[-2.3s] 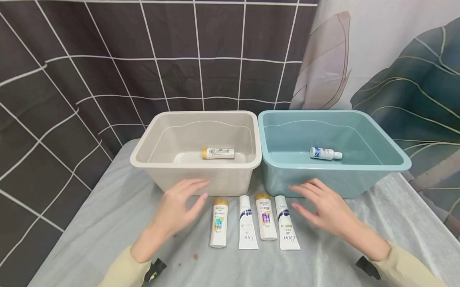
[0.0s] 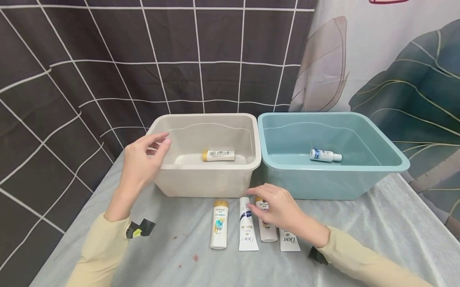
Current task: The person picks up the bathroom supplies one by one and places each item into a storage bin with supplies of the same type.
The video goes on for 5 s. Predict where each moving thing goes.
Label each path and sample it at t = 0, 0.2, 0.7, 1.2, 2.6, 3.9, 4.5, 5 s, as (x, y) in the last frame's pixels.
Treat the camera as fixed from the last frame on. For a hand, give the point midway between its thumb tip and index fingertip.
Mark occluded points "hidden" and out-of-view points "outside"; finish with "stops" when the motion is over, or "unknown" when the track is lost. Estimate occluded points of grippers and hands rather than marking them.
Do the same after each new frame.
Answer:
left hand: (169, 136) (164, 134) (154, 134) (149, 133) (146, 127) (151, 131) stops
right hand: (250, 201) (246, 202) (241, 202) (237, 202) (224, 217) (221, 218) (217, 220) (215, 222)

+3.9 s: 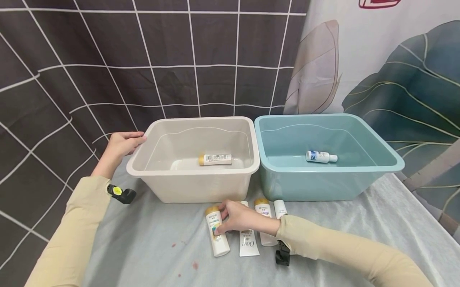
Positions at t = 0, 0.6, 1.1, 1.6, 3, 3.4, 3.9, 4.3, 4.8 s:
right hand: (220, 223) (216, 225) (214, 228) (215, 230) (214, 230) (214, 230) (211, 231) (214, 226) (218, 221)

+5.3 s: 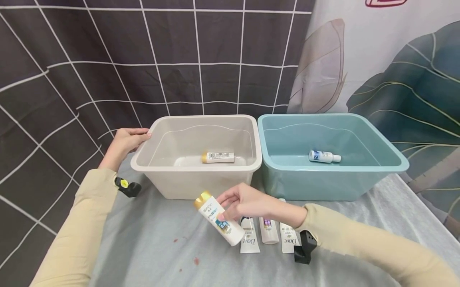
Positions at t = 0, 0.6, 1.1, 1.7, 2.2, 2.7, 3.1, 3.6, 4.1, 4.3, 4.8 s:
white shampoo bottle with gold cap and teal label: (219, 218) (220, 214) (218, 209) (218, 201) (217, 197) (216, 191) (214, 186) (212, 179) (210, 175) (211, 173) (209, 169)
right hand: (220, 215) (220, 211) (220, 206) (219, 198) (217, 193) (216, 186) (215, 181) (213, 176) (212, 171) (211, 168) (210, 164)

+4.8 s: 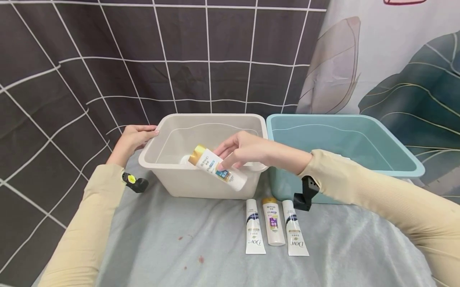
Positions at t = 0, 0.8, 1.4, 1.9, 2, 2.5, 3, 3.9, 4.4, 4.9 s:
white shampoo bottle with gold cap and teal label: (218, 168) (216, 160) (216, 154) (217, 152) (217, 151) (216, 149) stops
right hand: (219, 164) (216, 156) (216, 150) (217, 147) (217, 147) (216, 144) stops

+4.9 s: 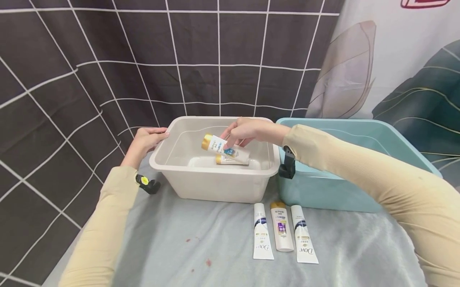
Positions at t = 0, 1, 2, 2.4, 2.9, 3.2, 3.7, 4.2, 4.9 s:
white shampoo bottle with gold cap and teal label: (226, 149) (225, 151) (219, 149) (219, 147) (217, 146) (217, 145) (214, 144) (213, 146) (216, 148)
right hand: (226, 145) (224, 147) (219, 146) (219, 144) (217, 143) (217, 143) (214, 141) (213, 143) (215, 145)

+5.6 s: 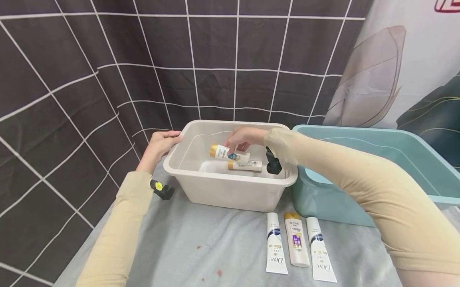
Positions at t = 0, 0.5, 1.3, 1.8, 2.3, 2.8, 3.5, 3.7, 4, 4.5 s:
white shampoo bottle with gold cap and teal label: (230, 155) (231, 156) (232, 156) (235, 157) (236, 157) (236, 157) (239, 158) stops
right hand: (230, 152) (231, 153) (232, 154) (234, 154) (235, 154) (237, 155) (238, 157) (239, 157) (241, 159) (242, 160)

